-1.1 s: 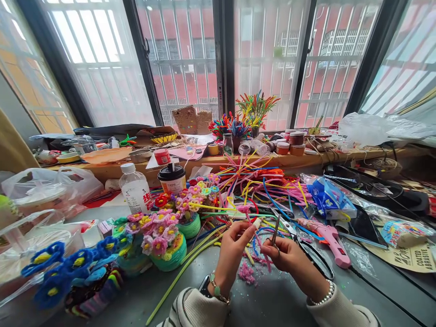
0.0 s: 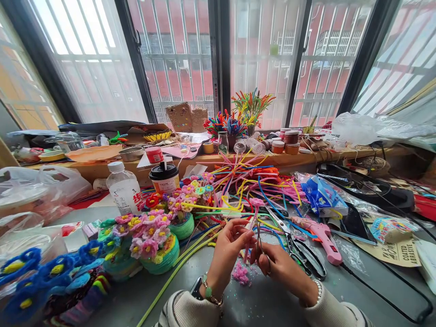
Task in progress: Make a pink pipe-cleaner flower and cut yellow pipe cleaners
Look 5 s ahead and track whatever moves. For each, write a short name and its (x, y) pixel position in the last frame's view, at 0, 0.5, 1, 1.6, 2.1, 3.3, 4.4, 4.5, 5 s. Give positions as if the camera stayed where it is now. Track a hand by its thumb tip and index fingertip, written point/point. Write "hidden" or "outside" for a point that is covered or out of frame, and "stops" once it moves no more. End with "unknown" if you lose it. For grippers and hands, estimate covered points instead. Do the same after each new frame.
small silver scissors: (259, 242) (261, 241) (261, 244) (262, 242) (262, 242) (261, 241) (271, 241) stops
left hand: (254, 230)/(249, 223) (258, 234)/(255, 240) (261, 238)/(261, 251) (262, 240)/(262, 253) (262, 241)/(261, 252) (259, 236)/(256, 247) (257, 234)/(258, 231) stops
right hand: (261, 255)/(254, 266) (256, 251)/(258, 264) (262, 255)/(258, 268) (264, 253)/(263, 269) (262, 251)/(262, 267) (262, 244)/(265, 267) (268, 247)/(272, 246) stops

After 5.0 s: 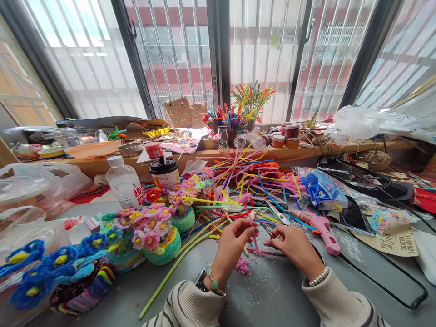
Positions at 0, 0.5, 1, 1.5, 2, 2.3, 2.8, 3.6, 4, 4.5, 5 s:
pink pipe-cleaner flower: (249, 213) (248, 212) (249, 212) (245, 211) (258, 199) (257, 199) (262, 196) (255, 202) (277, 202) (271, 197) (266, 204)
small silver scissors: (270, 233) (269, 234) (263, 243) stops
left hand: (256, 227)/(258, 227) (257, 228)/(256, 231) (253, 225)/(255, 228) (251, 223)/(250, 221) (209, 211)/(209, 211) (215, 225)/(213, 221) (202, 221)/(205, 221) (202, 218)/(201, 217) (217, 224)/(215, 224) (209, 235)/(213, 234) (216, 228)/(218, 228)
right hand: (269, 239)/(272, 242) (266, 240)/(273, 248) (267, 236)/(269, 242) (254, 241)/(257, 250) (266, 228)/(267, 234) (266, 228)/(268, 233) (269, 224)/(270, 230) (269, 225)/(270, 231) (267, 226)/(270, 235) (268, 226)/(269, 233) (263, 234)/(260, 245)

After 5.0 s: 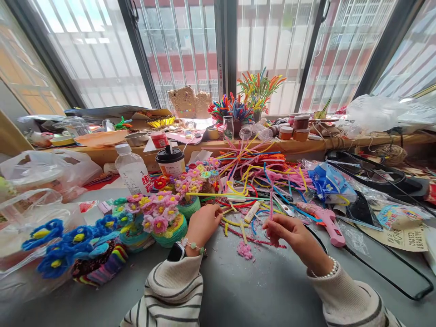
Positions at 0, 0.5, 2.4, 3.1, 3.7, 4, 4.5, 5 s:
pink pipe-cleaner flower: (271, 194) (252, 204) (251, 202) (245, 208) (254, 209) (246, 215) (240, 219) (240, 219)
left hand: (221, 216)/(222, 216) (233, 233)/(236, 232) unknown
right hand: (268, 223)/(264, 233) (264, 224)/(263, 235) (260, 225)/(263, 240) (257, 229)/(254, 240) (263, 237)/(263, 239) (266, 239)/(264, 237) (271, 234)/(268, 236) (269, 229)/(267, 230)

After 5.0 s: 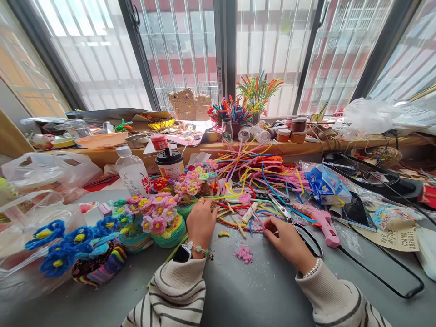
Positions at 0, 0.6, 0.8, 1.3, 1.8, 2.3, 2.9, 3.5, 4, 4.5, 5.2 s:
pink pipe-cleaner flower: (238, 219) (235, 206) (225, 195) (221, 195) (229, 200) (231, 193) (229, 192) (233, 194) (244, 213) (237, 220) (237, 220)
left hand: (219, 208)/(217, 205) (243, 214)/(243, 217) (236, 207)/(236, 208) (227, 203)/(224, 207) (225, 203)/(225, 205) (226, 203)/(226, 203) (228, 204)/(228, 205) (230, 204)/(230, 204) (239, 214)/(239, 217) (215, 210)/(216, 212) (209, 239)/(220, 231)
right hand: (266, 230)/(264, 231) (253, 238)/(252, 239) (255, 235)/(253, 235) (259, 231)/(256, 233) (258, 230)/(257, 233) (262, 227)/(259, 229) (251, 248)/(248, 252) (274, 223)/(274, 221) (274, 222)/(273, 225) (272, 220)/(272, 224) (288, 208)/(287, 212)

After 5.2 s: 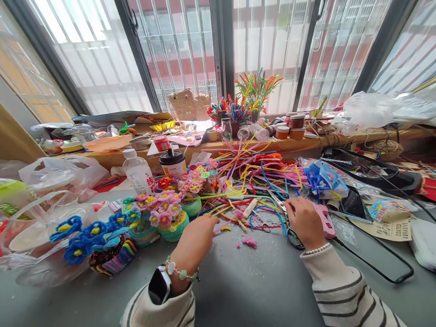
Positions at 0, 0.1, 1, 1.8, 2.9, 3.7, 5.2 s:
yellow pipe cleaner: (228, 194) (228, 194) (229, 167) (220, 166) (250, 197) (252, 191) (252, 203)
left hand: (211, 233)/(220, 225) (225, 215)/(235, 211) (224, 170)/(224, 170) (219, 172)/(216, 178) (265, 213)/(262, 212) (262, 212)/(261, 211) (261, 216)/(260, 215)
right hand: (285, 203)/(285, 207) (286, 202)/(286, 206) (279, 204)/(278, 209) (271, 206)/(269, 209) (267, 209)/(267, 210) (269, 207)/(264, 209) (263, 214)/(262, 213)

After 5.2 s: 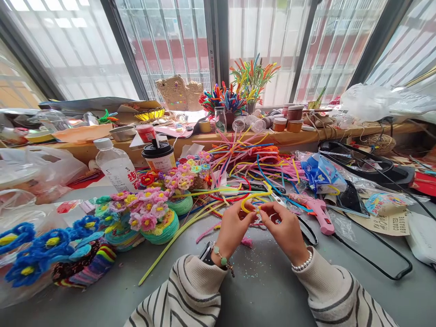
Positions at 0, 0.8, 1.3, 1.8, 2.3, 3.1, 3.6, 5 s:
yellow pipe cleaner: (248, 200) (248, 199) (248, 195) (251, 198) (249, 195) (244, 196) (250, 197) (221, 183)
left hand: (259, 214)/(257, 213) (256, 214)/(254, 207) (256, 211)/(252, 207) (257, 214)/(253, 204) (258, 212)/(254, 209) (262, 215)/(259, 207) (259, 212)/(264, 211) (240, 197)/(240, 195)
right hand: (261, 212)/(259, 211) (262, 214)/(258, 212) (261, 213)/(256, 209) (261, 214)/(256, 214) (261, 216)/(253, 213) (263, 210)/(260, 217) (264, 209)/(262, 222) (293, 232)/(298, 231)

